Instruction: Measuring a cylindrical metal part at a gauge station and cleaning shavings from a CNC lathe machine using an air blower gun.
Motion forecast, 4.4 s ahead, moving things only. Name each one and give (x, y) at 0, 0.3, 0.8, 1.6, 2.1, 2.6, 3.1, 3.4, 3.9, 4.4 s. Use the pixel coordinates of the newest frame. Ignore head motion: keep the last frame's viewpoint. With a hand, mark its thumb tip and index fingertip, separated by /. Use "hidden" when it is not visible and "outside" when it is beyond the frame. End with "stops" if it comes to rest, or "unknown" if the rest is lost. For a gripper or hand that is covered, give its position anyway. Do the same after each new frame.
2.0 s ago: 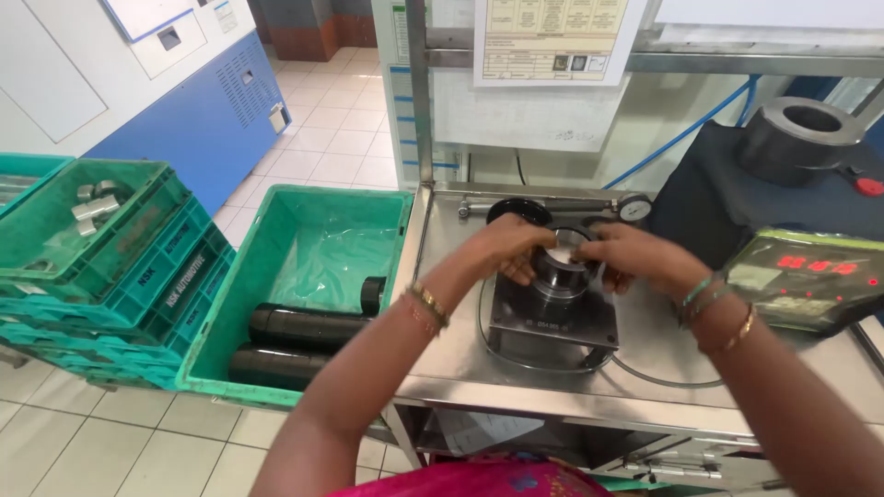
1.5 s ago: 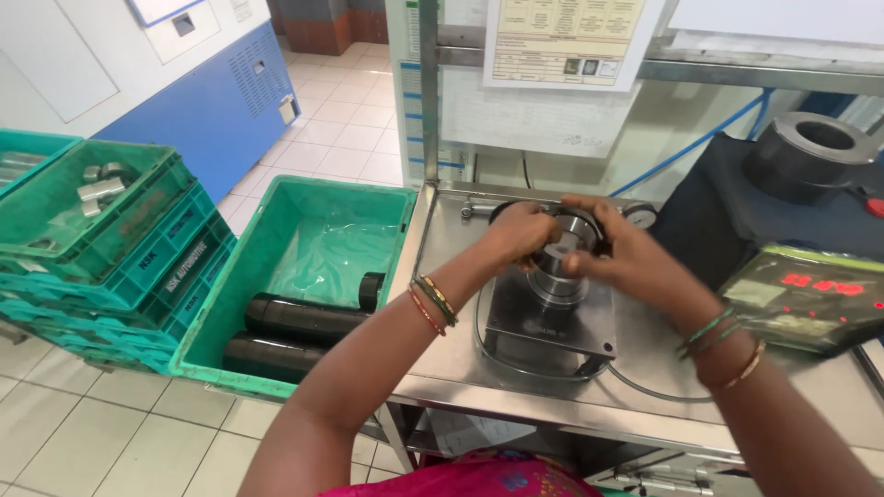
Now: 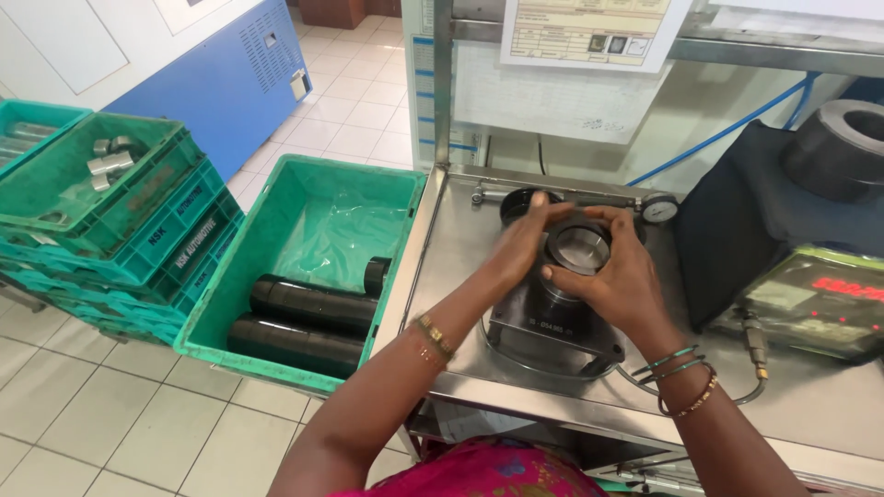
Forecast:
black metal ring: (577, 250) (581, 261) (595, 242) (584, 245) (575, 254) (573, 260) (572, 265) stops
left hand: (538, 197)/(570, 208) (567, 230)/(549, 246) (578, 235)/(564, 242) (568, 216)/(547, 236) (515, 268)/(524, 292) (521, 269)/(531, 286) (516, 269)/(522, 288) (520, 269)/(531, 292) stops
right hand: (550, 272)/(592, 214) (598, 250)/(608, 236) (595, 242)/(604, 229) (556, 270)/(585, 198) (551, 277)/(577, 220) (547, 272)/(590, 221) (579, 285)/(563, 229) (577, 290)/(568, 229) (579, 305)/(565, 222) (559, 299)/(572, 213)

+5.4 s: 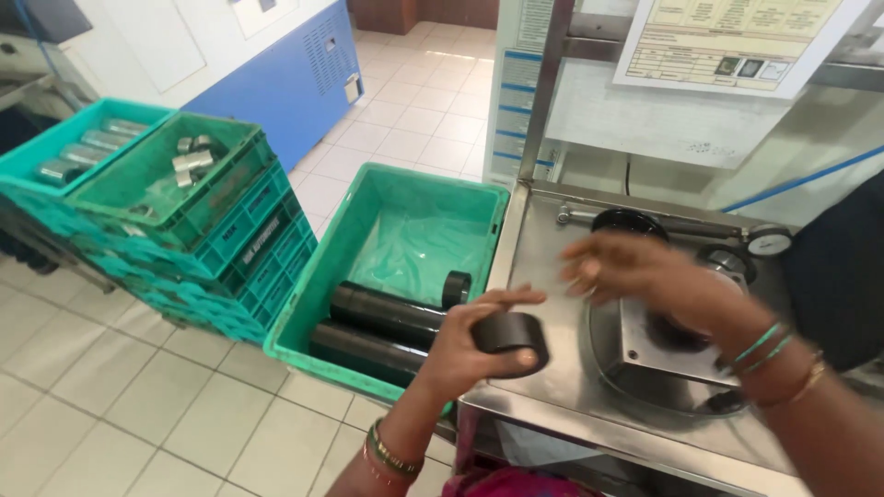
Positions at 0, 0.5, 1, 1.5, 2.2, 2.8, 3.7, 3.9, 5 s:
black metal ring: (510, 341) (430, 339) (458, 313) (476, 301) (493, 296) (510, 279) (624, 213) (633, 208) (455, 224)
small black wiping pad: hidden hidden hidden hidden (632, 239) (652, 212) (646, 199) (634, 206) (564, 246)
left hand: (534, 363)/(520, 342) (443, 335)/(448, 314) (473, 305)/(472, 287) (490, 291)/(487, 281) (506, 281)/(505, 272) (524, 262)/(526, 254) (630, 188)/(619, 201) (645, 183)/(608, 194) (458, 207)/(458, 209)
right hand: (579, 274)/(563, 260) (634, 258)/(622, 251) (618, 262)/(622, 256) (621, 271)/(617, 264) (630, 225)/(621, 219) (655, 207)/(641, 199) (648, 201)/(643, 182) (663, 184)/(639, 177) (565, 234)/(559, 232)

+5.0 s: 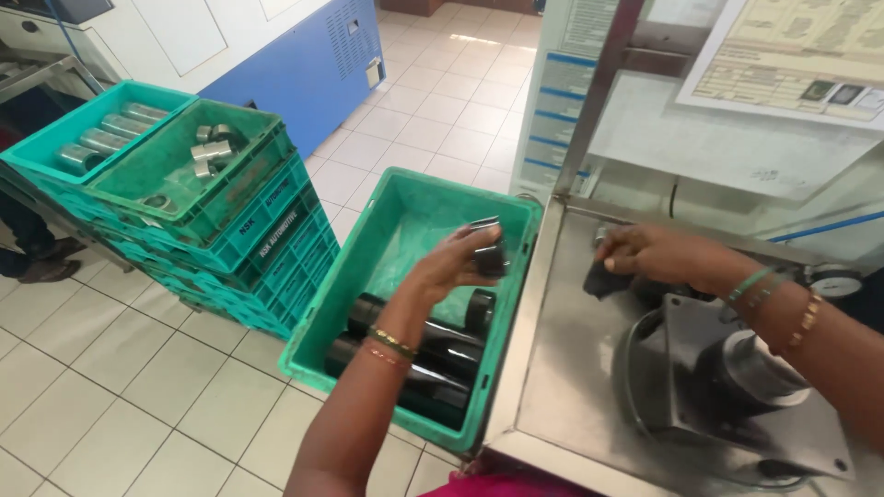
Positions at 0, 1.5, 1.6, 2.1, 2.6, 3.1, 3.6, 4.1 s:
small black wiping pad: (605, 280) (648, 341) (648, 341) hidden hidden hidden hidden hidden
left hand: (491, 233)/(489, 228) outside outside unknown
right hand: (607, 266)/(599, 262) outside outside outside unknown

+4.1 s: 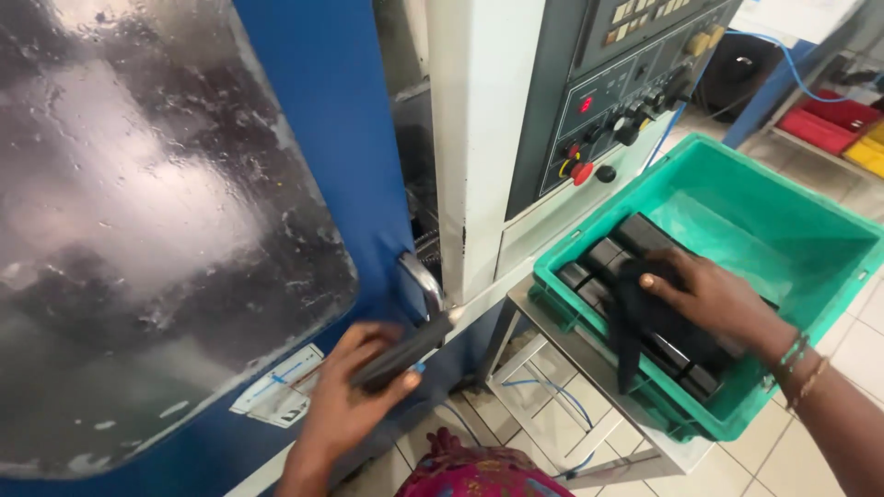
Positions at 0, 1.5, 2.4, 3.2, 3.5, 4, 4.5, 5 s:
black air blower gun: (402, 353) hidden hidden (141, 469) (84, 379) (102, 382) (135, 402) (124, 363)
thick black metal ring: hidden (703, 231) (517, 293) (207, 285) (145, 241) (93, 221) (78, 218) (87, 213)
blue sliding lathe door with window: (186, 242) hidden outside stops
right hand: (659, 268)/(668, 251) (737, 220)/(716, 220) (547, 300)/(510, 272) (213, 270)/(198, 277) (147, 212)/(130, 252) (112, 190)/(77, 224) (100, 186)/(63, 219) (113, 182)/(75, 217)

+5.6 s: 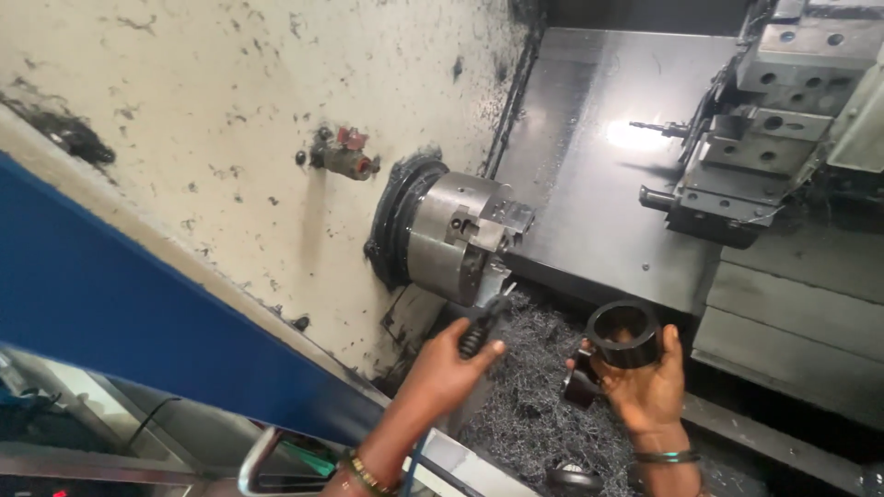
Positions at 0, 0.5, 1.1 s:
black air blower gun: (481, 329) (491, 360) (530, 383)
thick black metal ring: (624, 333) (608, 317) (642, 333)
shiny black metal ring: (581, 381) (568, 362) (597, 374)
left hand: (499, 346)/(468, 332) (507, 389)/(479, 364) (531, 439)/(522, 392)
right hand: (680, 326)/(621, 312) (657, 309)/(599, 299) (694, 329)/(631, 314)

